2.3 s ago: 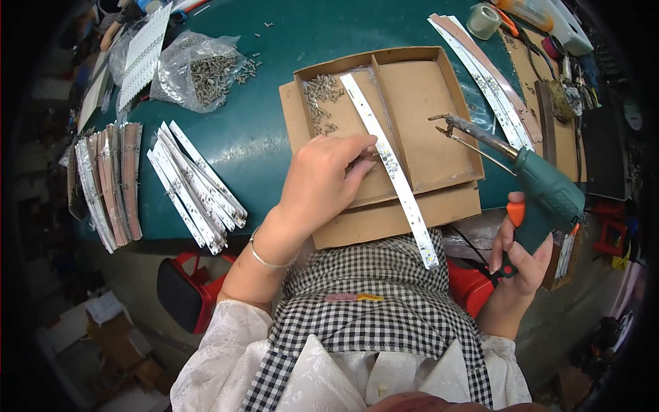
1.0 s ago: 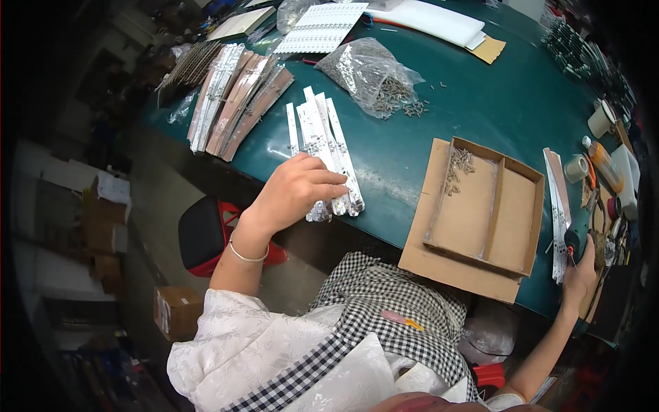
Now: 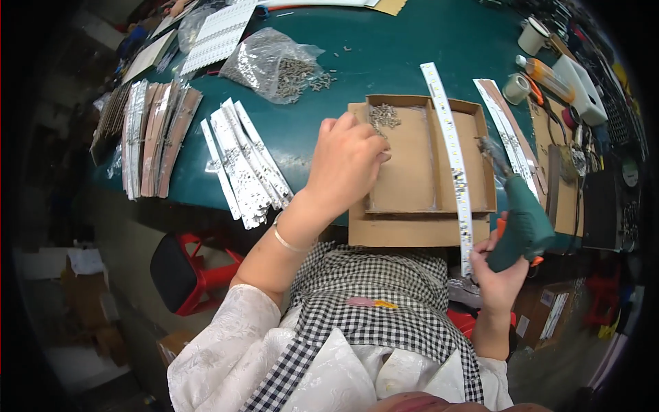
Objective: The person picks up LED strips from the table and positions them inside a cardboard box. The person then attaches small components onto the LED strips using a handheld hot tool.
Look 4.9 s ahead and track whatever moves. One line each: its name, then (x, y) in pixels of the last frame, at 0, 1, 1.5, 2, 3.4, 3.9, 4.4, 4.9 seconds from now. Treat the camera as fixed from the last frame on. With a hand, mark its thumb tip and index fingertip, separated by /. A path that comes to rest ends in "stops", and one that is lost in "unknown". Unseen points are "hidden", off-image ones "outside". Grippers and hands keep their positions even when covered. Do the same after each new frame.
green soldering gun: (521, 211) (497, 205) (514, 202) (512, 185) (483, 169) (490, 174) (481, 180) (480, 181)
white LED strip: (456, 165) (434, 194) stops
small metal component: hidden hidden (408, 155) (411, 176) (437, 206) (422, 181) stops
left hand: (381, 157)/(383, 148) (383, 150)/(382, 147) (403, 152)/(406, 147) (406, 180)/(408, 171) (425, 207)/(433, 202) (415, 183)/(419, 176) stops
right hand: (474, 252)/(504, 215) (449, 239)/(474, 214) (468, 224)/(496, 199) (460, 216)/(492, 184) (444, 209)/(462, 181) (451, 207)/(464, 187) (453, 210)/(464, 198) (450, 216)/(461, 194)

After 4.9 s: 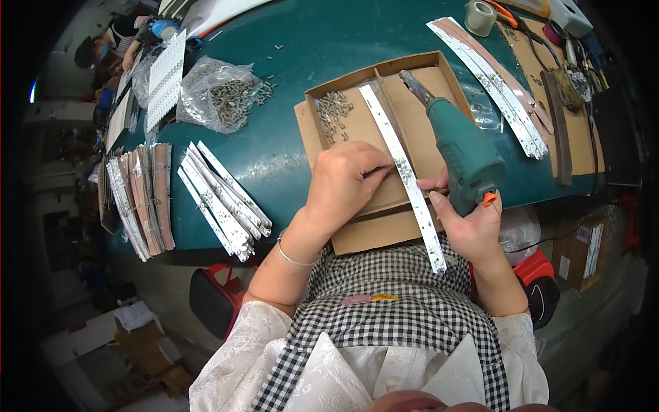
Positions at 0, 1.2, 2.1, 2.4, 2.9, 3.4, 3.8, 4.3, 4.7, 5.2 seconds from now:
green soldering gun: (460, 144) (454, 148) (450, 150) (448, 150) (452, 150) (515, 188) (510, 201) (510, 196) (541, 184) (511, 194)
right hand: (436, 194)/(440, 167) (433, 195)/(438, 176) (430, 196)/(439, 172) (429, 197)/(439, 170) (433, 194)/(437, 177) (486, 251)/(503, 195) (482, 262)/(495, 219) (486, 259)/(495, 219) (515, 252)/(522, 195) (491, 259)/(500, 216)

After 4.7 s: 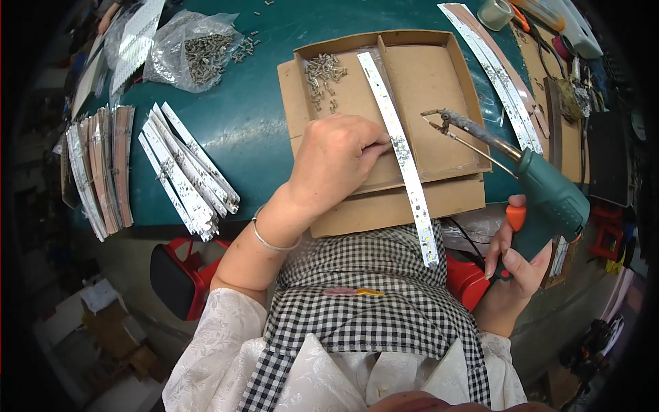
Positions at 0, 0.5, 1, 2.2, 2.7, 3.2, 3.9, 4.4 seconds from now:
green soldering gun: (541, 185) (509, 190) (533, 184) (520, 95) (517, 82) (551, 95) (557, 175) (483, 168)
white LED strip: (403, 154) (403, 154) (403, 154) (361, 152) (163, 185) (174, 189) (187, 167) hidden
white LED strip: hidden hidden hidden hidden hidden hidden (443, 136) (395, 148)
left hand: (381, 143)/(385, 138) (383, 143)/(384, 138) (383, 144)/(384, 138) (381, 254)/(402, 236) (203, 221)/(209, 208) (203, 215)/(212, 205) (192, 212)/(205, 192) (339, 144)/(342, 135)
right hand: (511, 250)/(517, 192) (484, 254)/(492, 210) (505, 248)/(513, 189) (519, 127)/(540, 100) (514, 120)/(533, 91) (526, 125)/(546, 109) (495, 218)/(526, 168) (431, 211)/(460, 171)

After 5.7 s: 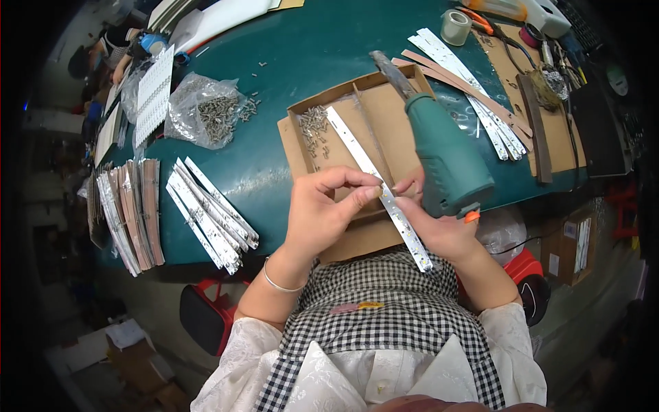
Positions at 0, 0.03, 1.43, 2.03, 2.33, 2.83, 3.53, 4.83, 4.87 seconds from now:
green soldering gun: (445, 152) (440, 150) (443, 168) (439, 169) (438, 170) (434, 172) (436, 171) (488, 199) (490, 198)
small metal component: (381, 185) (384, 185) (368, 178) stops
left hand: (375, 189)/(374, 182) (377, 190)/(376, 182) (362, 182)/(360, 177) (361, 182)/(361, 172) (361, 179)/(362, 173) (362, 179)/(364, 175) (363, 179)/(368, 176) (366, 180)/(365, 180) (366, 180)/(365, 180)
right hand: (402, 206)/(414, 177) (398, 204)/(411, 173) (417, 216)/(423, 182) (415, 217)/(418, 191) (414, 218)/(418, 189) (411, 224)/(417, 183) (412, 220)/(417, 186) (473, 263)/(476, 219) (473, 262)/(476, 219)

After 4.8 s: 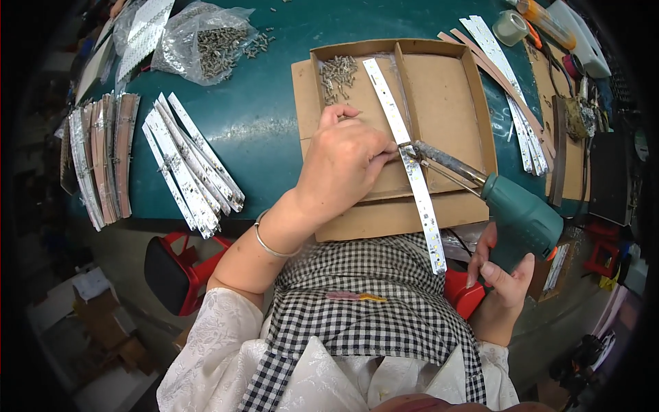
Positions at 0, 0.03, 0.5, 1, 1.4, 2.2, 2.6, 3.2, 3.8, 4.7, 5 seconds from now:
green soldering gun: (512, 206) (513, 205) (534, 204) (582, 206) (558, 109) (540, 117) (551, 106) (553, 190) (494, 176) (519, 164) (497, 158)
white LED strip: (410, 161) (410, 161) (410, 161) (410, 161) (403, 162) (174, 165) (189, 157) hidden hidden hidden hidden
white LED strip: hidden hidden hidden hidden hidden hidden hidden (448, 149) (410, 162) (413, 167) (414, 169)
small metal component: hidden hidden hidden hidden hidden hidden hidden hidden hidden (393, 152) (417, 187)
left hand: (389, 151)/(388, 152) (389, 151)/(388, 152) (390, 151)/(391, 151) (379, 160)/(386, 148) (420, 237)/(443, 223) (209, 200)/(206, 189) (198, 200)/(199, 189) (233, 210)/(239, 197) (341, 105)/(340, 99) (382, 156)/(386, 140) (408, 187)/(409, 166)
right hand: (486, 267)/(492, 221) (486, 266)/(491, 221) (504, 263)/(511, 211) (537, 243)/(557, 191) (546, 140)/(570, 121) (543, 130)/(556, 107) (552, 130)/(566, 111) (495, 218)/(529, 180) (440, 221)/(463, 192) (453, 200)/(494, 155) (423, 196)/(438, 174)

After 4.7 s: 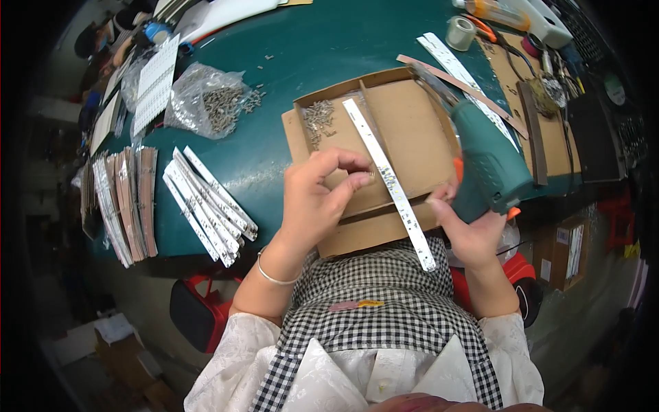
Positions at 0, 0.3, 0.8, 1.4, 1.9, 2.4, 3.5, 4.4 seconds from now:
green soldering gun: (486, 154) (462, 155) (460, 153) (443, 160) (444, 159) (442, 159) (499, 171) (499, 195)
small metal component: (372, 172) (394, 196) (402, 204) (378, 169) stops
left hand: (364, 177)/(363, 163) (387, 198)/(384, 180) (393, 212)/(393, 205) (368, 171)/(373, 164) (370, 173)/(374, 167) stops
right hand: (434, 203)/(460, 154) (403, 203)/(411, 182) (406, 207)/(422, 171) (417, 210)/(424, 181) (418, 209)/(424, 181) (418, 205)/(425, 185) (474, 229)/(485, 180) (476, 261)/(484, 211)

